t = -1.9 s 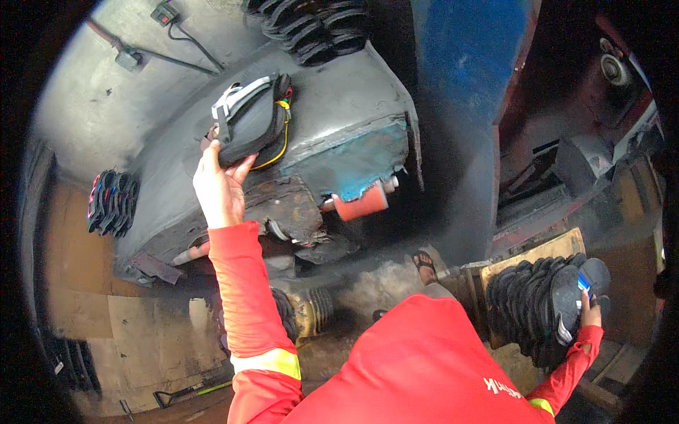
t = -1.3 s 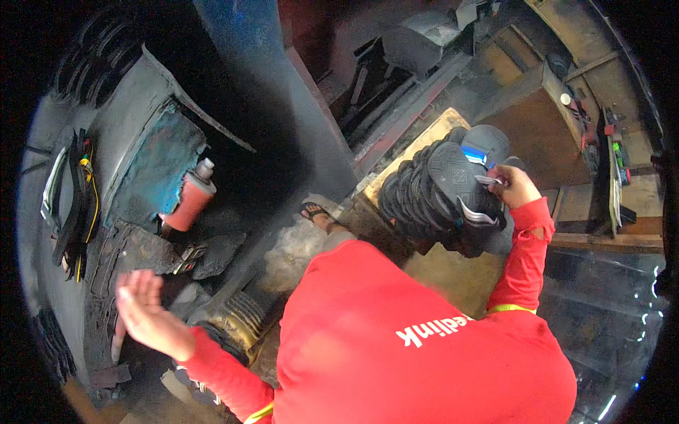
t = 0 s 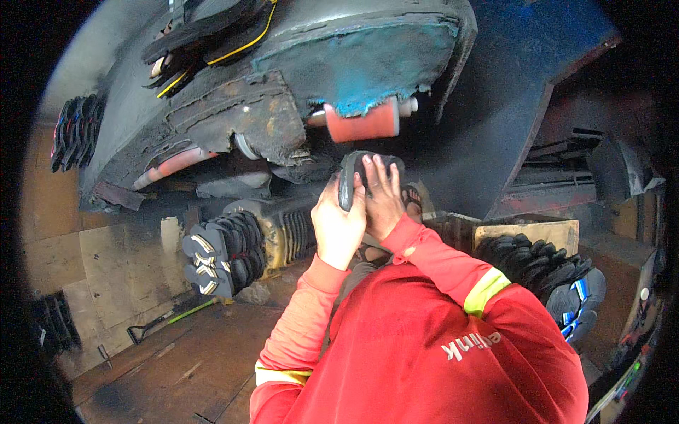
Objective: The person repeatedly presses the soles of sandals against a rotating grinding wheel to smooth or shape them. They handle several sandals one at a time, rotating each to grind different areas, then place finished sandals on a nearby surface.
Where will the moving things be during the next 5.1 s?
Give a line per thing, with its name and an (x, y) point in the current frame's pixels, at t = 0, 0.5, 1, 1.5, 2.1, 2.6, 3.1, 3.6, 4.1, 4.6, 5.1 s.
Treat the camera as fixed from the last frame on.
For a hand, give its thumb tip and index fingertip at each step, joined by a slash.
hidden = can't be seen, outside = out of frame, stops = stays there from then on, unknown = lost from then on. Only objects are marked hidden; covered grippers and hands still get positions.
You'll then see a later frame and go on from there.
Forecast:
black flip-flop with white-gray strap: (359, 180) (349, 173) (355, 173) (361, 179) (367, 182) (371, 178) (365, 201) (369, 194) (367, 190) (369, 201) (363, 203)
left hand: (362, 188)/(349, 177) (360, 168)/(350, 166) (364, 164)/(356, 172) (366, 169)/(358, 176) (369, 183)/(359, 183) (375, 182)/(367, 175) (359, 221)/(338, 194) (382, 201)/(358, 168) (378, 186)/(372, 163) (377, 205)/(354, 165) (390, 209)/(358, 166)
right hand: (354, 204)/(349, 172) (351, 212)/(356, 163) (358, 209)/(360, 163) (362, 209)/(363, 162) (367, 213)/(366, 166) (373, 205)/(372, 165) (393, 164)/(382, 152) (387, 163)/(365, 168) (396, 170)/(375, 182) (393, 166)/(376, 170) (384, 164)/(377, 166)

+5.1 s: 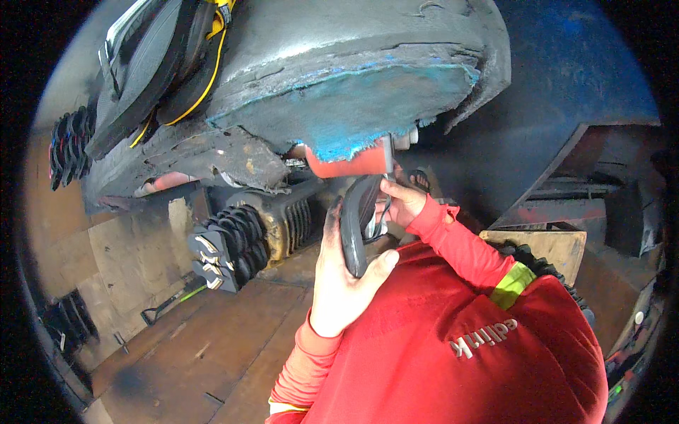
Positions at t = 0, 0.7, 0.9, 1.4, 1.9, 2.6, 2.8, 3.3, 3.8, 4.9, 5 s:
black flip-flop with white-gray strap: (359, 220) (359, 212) (355, 226) (358, 223) (359, 219) (354, 226) (353, 235) (354, 236) (356, 247) (374, 233) (375, 234)
left hand: (378, 253)/(347, 204) (365, 249)/(350, 192) (357, 278)/(337, 217) (361, 277)/(341, 217) (360, 270)/(342, 208) (353, 282)/(335, 221) (348, 299)/(334, 238) (353, 302)/(336, 245) (347, 320)/(328, 284) (384, 207)/(381, 175) (386, 217)/(381, 182)
right hand: (383, 180)/(376, 180) (386, 179)/(371, 175) (383, 191)/(371, 177) (387, 186)/(386, 166) (386, 185)/(381, 170) (381, 186)/(375, 174) (383, 196)/(396, 163) (381, 197)/(386, 165) (368, 257)/(402, 176) (377, 235)/(371, 175) (378, 243)/(373, 178)

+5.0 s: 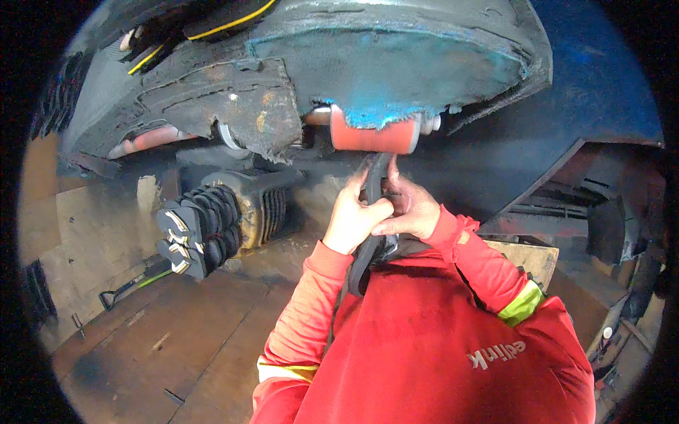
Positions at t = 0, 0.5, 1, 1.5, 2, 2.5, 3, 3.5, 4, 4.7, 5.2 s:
black flip-flop with white-gray strap: (371, 223) (376, 221) (369, 209) (383, 207) (384, 191) (385, 201) (385, 181) (382, 190) (386, 191) (386, 181) (384, 183)
left hand: (386, 205)/(382, 170) (393, 183)/(394, 159) (389, 173)/(373, 173) (394, 160)/(385, 160) (394, 185)/(383, 176) (392, 171)/(369, 171) (393, 181)/(378, 172) (393, 173)/(367, 180) (394, 172)/(371, 176) (398, 179)/(375, 179) (395, 173)/(376, 171)
right hand: (376, 231)/(374, 165) (384, 210)/(375, 162) (366, 235)/(364, 183) (386, 217)/(379, 170) (381, 218)/(388, 178) (379, 231)/(382, 174) (375, 201)/(375, 174) (370, 220)/(376, 179) (379, 218)/(384, 181) (378, 210)/(377, 180) (383, 211)/(383, 180)

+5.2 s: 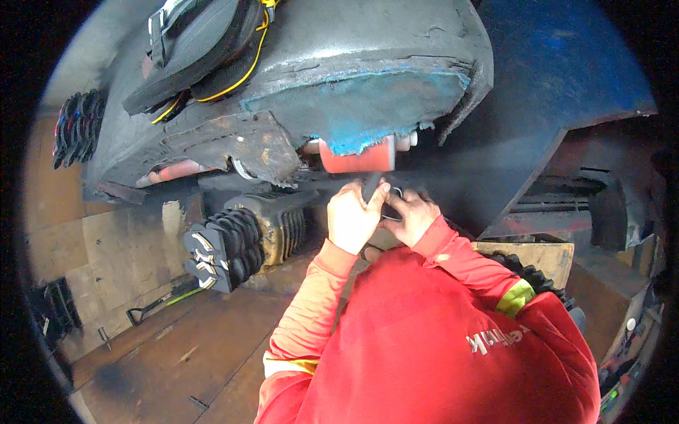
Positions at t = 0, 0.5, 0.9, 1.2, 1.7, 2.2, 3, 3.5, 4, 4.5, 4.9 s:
black flip-flop with white-gray strap: (382, 197) (358, 209) (349, 199) (361, 193) (364, 194) (354, 201) (360, 200) (361, 209) (365, 207) (360, 244) (369, 237)
left hand: (387, 188)/(372, 187) (349, 228)/(331, 206) (338, 222)/(326, 202) (364, 197)/(352, 194) (365, 201)/(355, 200) (357, 207)/(345, 203) (355, 220)/(343, 214) (349, 243)/(337, 225) (354, 242)/(345, 221) (357, 309)/(352, 267) (362, 304)/(360, 259)
right hand: (385, 223)/(383, 194) (411, 184)/(409, 181) (375, 183)/(375, 162) (388, 180)/(373, 178) (394, 183)/(381, 182) (387, 183)/(373, 179) (388, 185)/(372, 180) (385, 186)/(372, 178) (387, 185)/(382, 169) (376, 216)/(382, 179) (385, 207)/(384, 175)

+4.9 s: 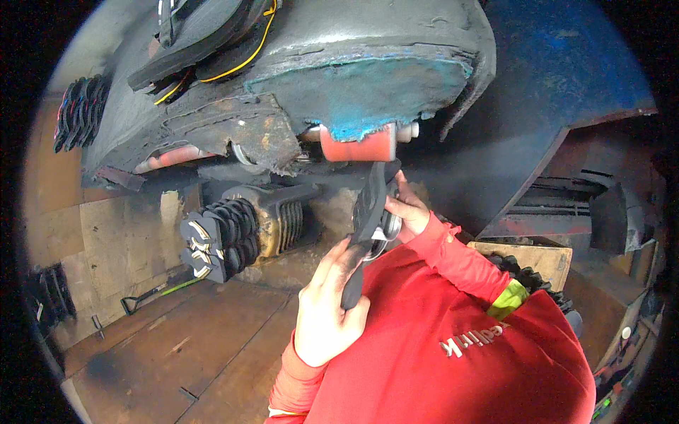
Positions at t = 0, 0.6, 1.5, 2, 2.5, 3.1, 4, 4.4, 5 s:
black flip-flop with white-gray strap: (367, 228) (372, 222) (359, 237) (368, 238) (367, 247) (362, 245) (359, 225) (374, 227) (370, 207)
left hand: (357, 295)/(357, 248) (364, 286)/(364, 240) (373, 213)/(366, 172) (378, 206)/(369, 171) (377, 213)/(366, 175) (374, 205)/(362, 173) (370, 192)/(364, 171) (384, 184)/(385, 165) (377, 182)/(362, 171)
right hand: (384, 199)/(385, 168) (394, 183)/(376, 172) (362, 247)/(383, 168) (372, 237)/(383, 164) (372, 247)/(384, 165) (368, 240)/(376, 170) (357, 248)/(367, 178) (376, 213)/(375, 163) (364, 244)/(367, 191)

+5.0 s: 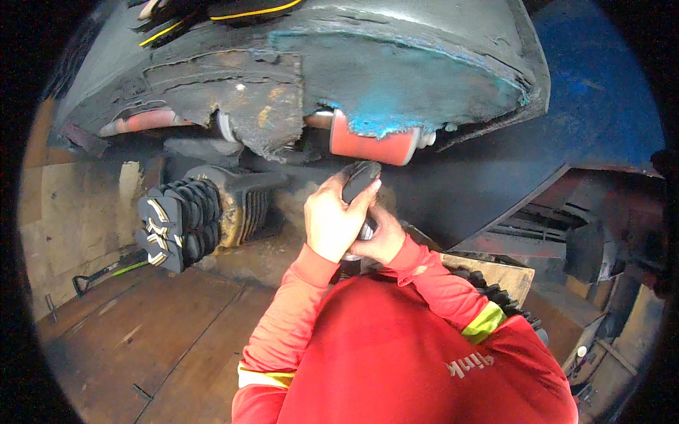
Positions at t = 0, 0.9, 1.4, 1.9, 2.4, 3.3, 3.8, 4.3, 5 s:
black flip-flop with white-gray strap: (359, 210) (357, 228) (364, 201) (369, 207) (365, 200) (373, 196) (363, 196) (367, 199) (368, 198)
left hand: (375, 184)/(357, 170) (379, 179)/(363, 171) (378, 198)/(361, 175) (386, 178)/(359, 169) (381, 187)/(359, 169) (381, 207)/(369, 172) (381, 196)/(360, 171) (387, 192)/(359, 177) (386, 200)/(359, 181)
right hand: (345, 248)/(354, 191) (352, 250)/(359, 184) (354, 238)/(359, 185) (351, 241)/(356, 198) (349, 250)/(352, 205) (370, 227)/(373, 186) (351, 233)/(355, 196) (359, 239)/(358, 204) (361, 237)/(361, 199)

